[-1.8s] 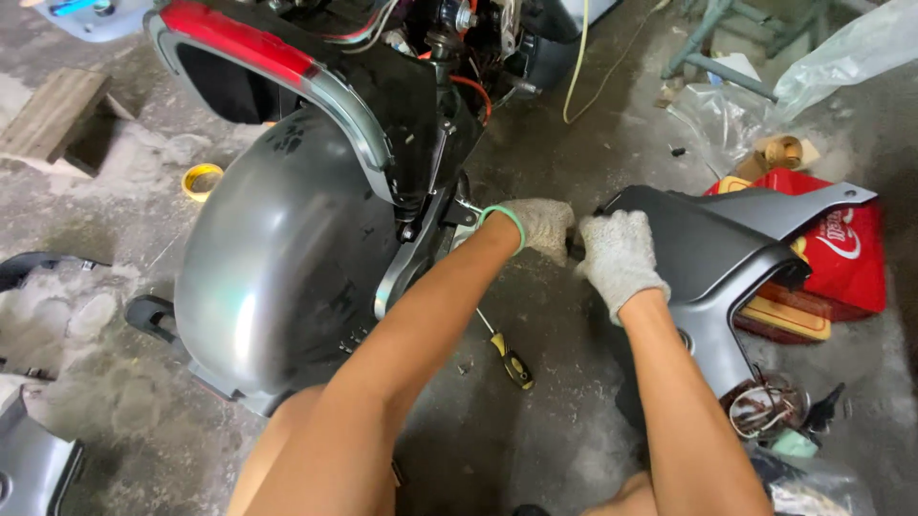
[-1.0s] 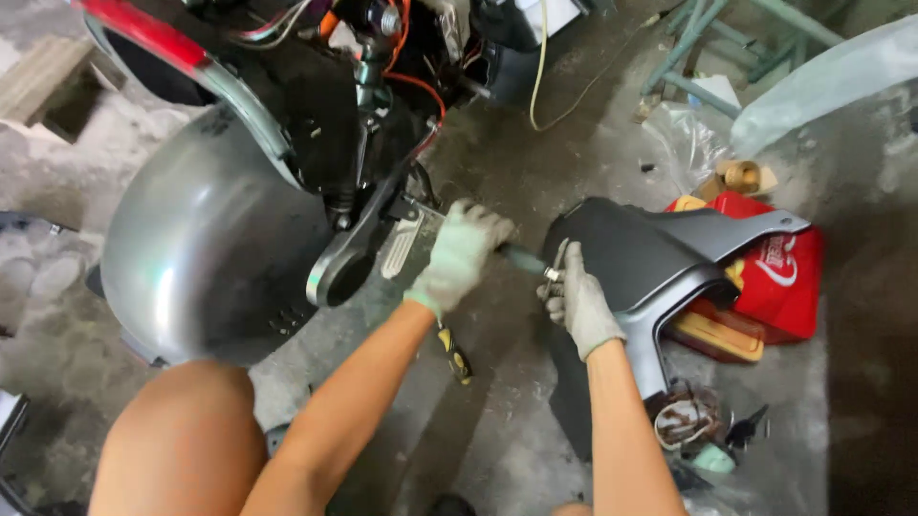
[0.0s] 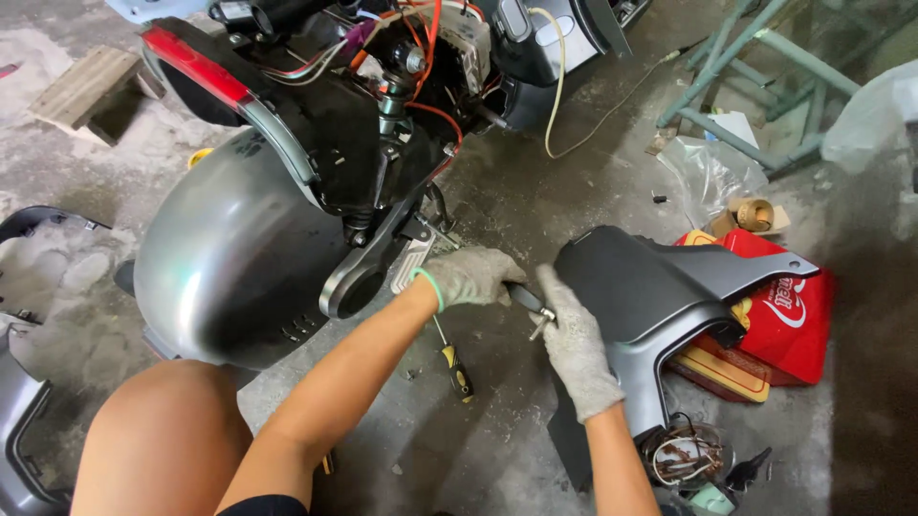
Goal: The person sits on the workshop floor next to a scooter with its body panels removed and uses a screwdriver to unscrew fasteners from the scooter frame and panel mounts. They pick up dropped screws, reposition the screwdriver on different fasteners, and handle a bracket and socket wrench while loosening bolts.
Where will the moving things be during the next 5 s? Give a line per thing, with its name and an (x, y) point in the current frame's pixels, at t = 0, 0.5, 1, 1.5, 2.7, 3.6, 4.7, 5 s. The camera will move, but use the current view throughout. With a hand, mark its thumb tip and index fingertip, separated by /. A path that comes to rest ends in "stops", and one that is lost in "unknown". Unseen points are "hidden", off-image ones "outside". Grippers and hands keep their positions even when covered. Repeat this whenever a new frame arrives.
left hand: (509, 309)/(517, 290) (502, 306)/(520, 293) (509, 314)/(528, 295) (513, 304)/(539, 293) (531, 299)/(551, 288) (515, 292)/(531, 281) (517, 305)/(533, 285) (524, 309)/(531, 302)
right hand: (546, 317)/(537, 276) (574, 296)/(535, 338) (576, 287)/(551, 338) (556, 294)/(555, 320) (416, 285)/(408, 293) (419, 326)/(416, 316) (549, 313)/(545, 307) (544, 327)/(549, 299)

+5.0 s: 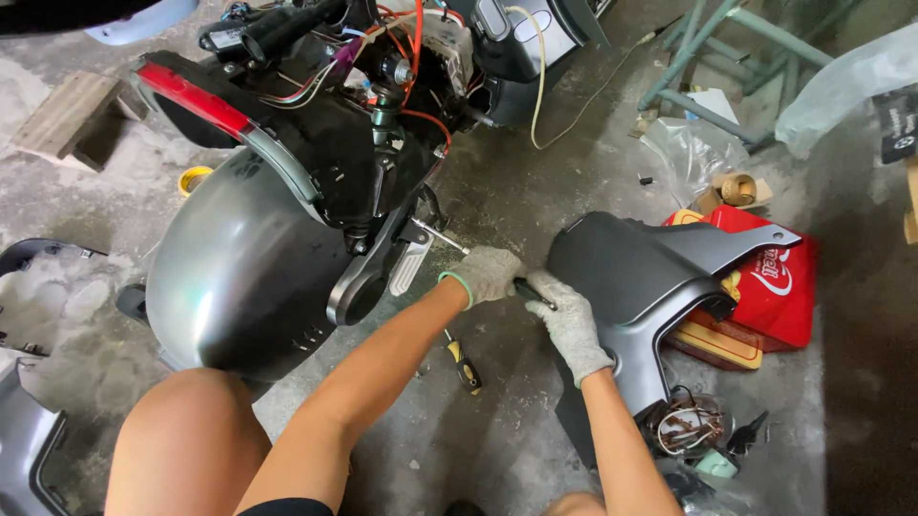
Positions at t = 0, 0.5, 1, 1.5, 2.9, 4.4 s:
T-handle socket wrench: (499, 272) (498, 260) (497, 254) (491, 268) (504, 270) (517, 320)
silver footrest bracket: (409, 262) (409, 262) (409, 262) (409, 262) (409, 262) (443, 321)
left hand: (512, 290)/(519, 282) (501, 270)/(513, 261) (496, 271)/(519, 252) (505, 289)/(515, 280) (508, 286)/(524, 271) (456, 340)/(439, 316)
right hand: (532, 306)/(535, 278) (568, 255)/(533, 270) (531, 291)/(532, 273) (540, 301)/(548, 275) (561, 279)/(546, 288) (561, 345)/(568, 335)

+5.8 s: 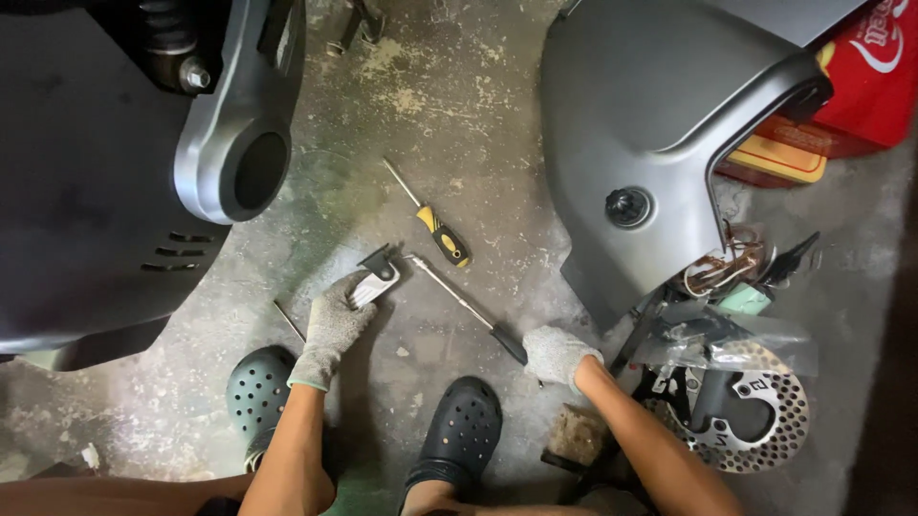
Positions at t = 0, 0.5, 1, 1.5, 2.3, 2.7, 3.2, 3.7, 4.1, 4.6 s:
T-handle socket wrench: (473, 311) (473, 336) (475, 362) (482, 360) (481, 357) (482, 370) (474, 353) (444, 295) (392, 264) (392, 264)
silver footrest bracket: (374, 280) (348, 266) (344, 290) (344, 290) (362, 261) (505, 254) (534, 230) stops
small yellow and blue screwdriver: (290, 321) (290, 321) (290, 321) (290, 321) (290, 321) (290, 321) (290, 321) (316, 321) (338, 321) (299, 194)
left hand: (371, 307)/(368, 277) (362, 297)/(337, 269) (395, 261)/(389, 240) (427, 253)/(430, 239) (389, 279)/(334, 249) (514, 256)/(485, 258) (435, 279)/(422, 264) (329, 331)/(298, 338) (357, 322)/(360, 334) (394, 242)/(398, 259)
right hand: (531, 365)/(535, 355) (527, 389)/(534, 374) (539, 401)/(538, 390) (544, 404)/(544, 397) (535, 418)/(543, 404) (529, 426)/(535, 409) (518, 404)/(530, 384) (486, 342)/(503, 341) (412, 322)/(436, 296) (305, 206)/(301, 191)

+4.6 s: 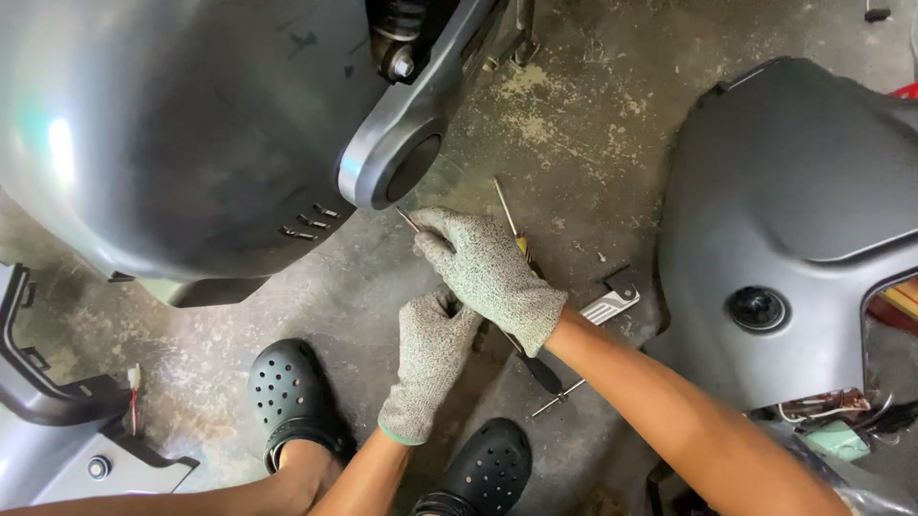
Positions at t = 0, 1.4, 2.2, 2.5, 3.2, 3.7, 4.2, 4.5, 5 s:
small yellow and blue screwdriver: (413, 225) (483, 267) (487, 271) (482, 262) (488, 204) (432, 187) (420, 214) (427, 220) (480, 297)
left hand: (485, 295)/(481, 311) (490, 279)/(499, 275) (491, 280)/(499, 282) (440, 247)/(467, 244) (436, 226)/(457, 236) (415, 227)/(435, 254) (416, 244)/(422, 272) (417, 246)/(427, 275) (433, 247)/(456, 253)
right hand: (418, 240)/(414, 222) (469, 214)/(452, 214) (608, 215)/(544, 180) (587, 219)/(506, 192) (558, 221)/(490, 216) (446, 199)/(465, 155) (405, 224)/(478, 117) (416, 233)/(441, 134) (490, 225)/(531, 147)

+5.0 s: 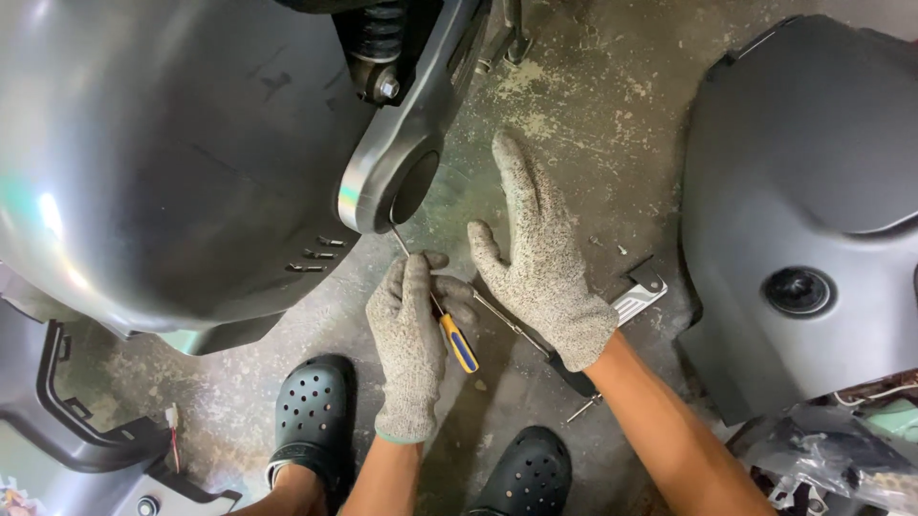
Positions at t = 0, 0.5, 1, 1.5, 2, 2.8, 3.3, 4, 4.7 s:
large yellow and black screwdriver: (537, 263) (537, 263) (537, 263) (537, 263) (537, 263) (537, 263) (525, 264) (499, 271) (488, 269)
small yellow and blue screwdriver: (445, 318) (457, 318) (401, 252) (383, 320) (398, 360) stops
round black plastic cap: (415, 186) (415, 186) (415, 186) (415, 186) (427, 357) (403, 301) (409, 287) stops
left hand: (417, 259)/(443, 261) (415, 251)/(442, 245) (400, 261)/(410, 264) (394, 336)/(393, 327) (418, 350)/(408, 337) (384, 325)/(393, 323) (467, 344)/(469, 342) (413, 225)/(429, 206) (399, 216)/(422, 200)
right hand: (473, 228)/(502, 139) (478, 240)/(495, 159) (420, 264)/(425, 159) (476, 346)/(483, 331) (440, 388)/(437, 342) (526, 326)/(534, 322) (527, 302)/(554, 278) (544, 316)/(556, 265) (525, 319)/(544, 270)

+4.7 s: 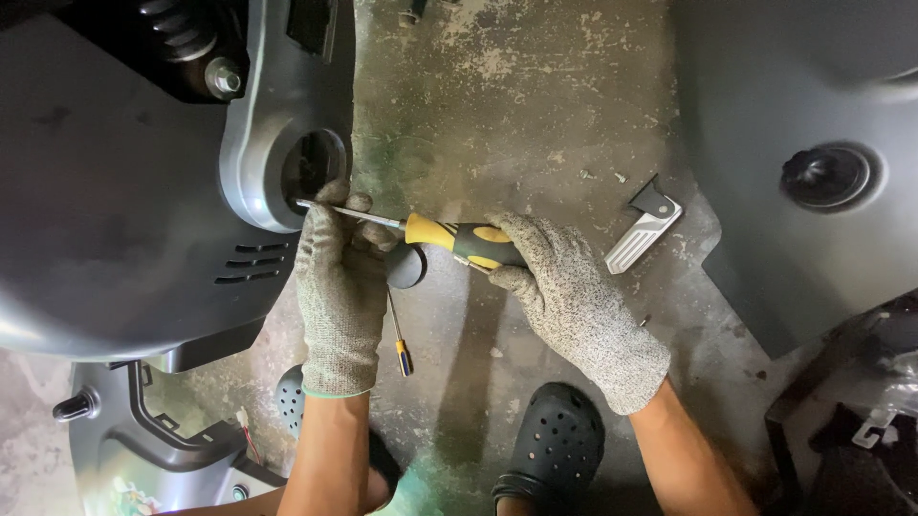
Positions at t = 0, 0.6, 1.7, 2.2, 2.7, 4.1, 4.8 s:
large yellow and black screwdriver: (440, 235) (439, 236) (439, 235) (438, 234) (422, 249) (435, 294) (448, 287)
left hand: (313, 213)/(341, 186) (316, 213)/(343, 191) (322, 215)/(345, 197) (319, 213)/(344, 195) (313, 255)/(344, 231) (397, 360)/(434, 297) (419, 286)/(443, 254)
right hand: (493, 277)/(501, 217) (491, 280)/(496, 218) (491, 281)/(496, 217) (492, 280)/(495, 216) (484, 292)/(475, 224) (487, 269)/(483, 355) (451, 279)/(419, 350)

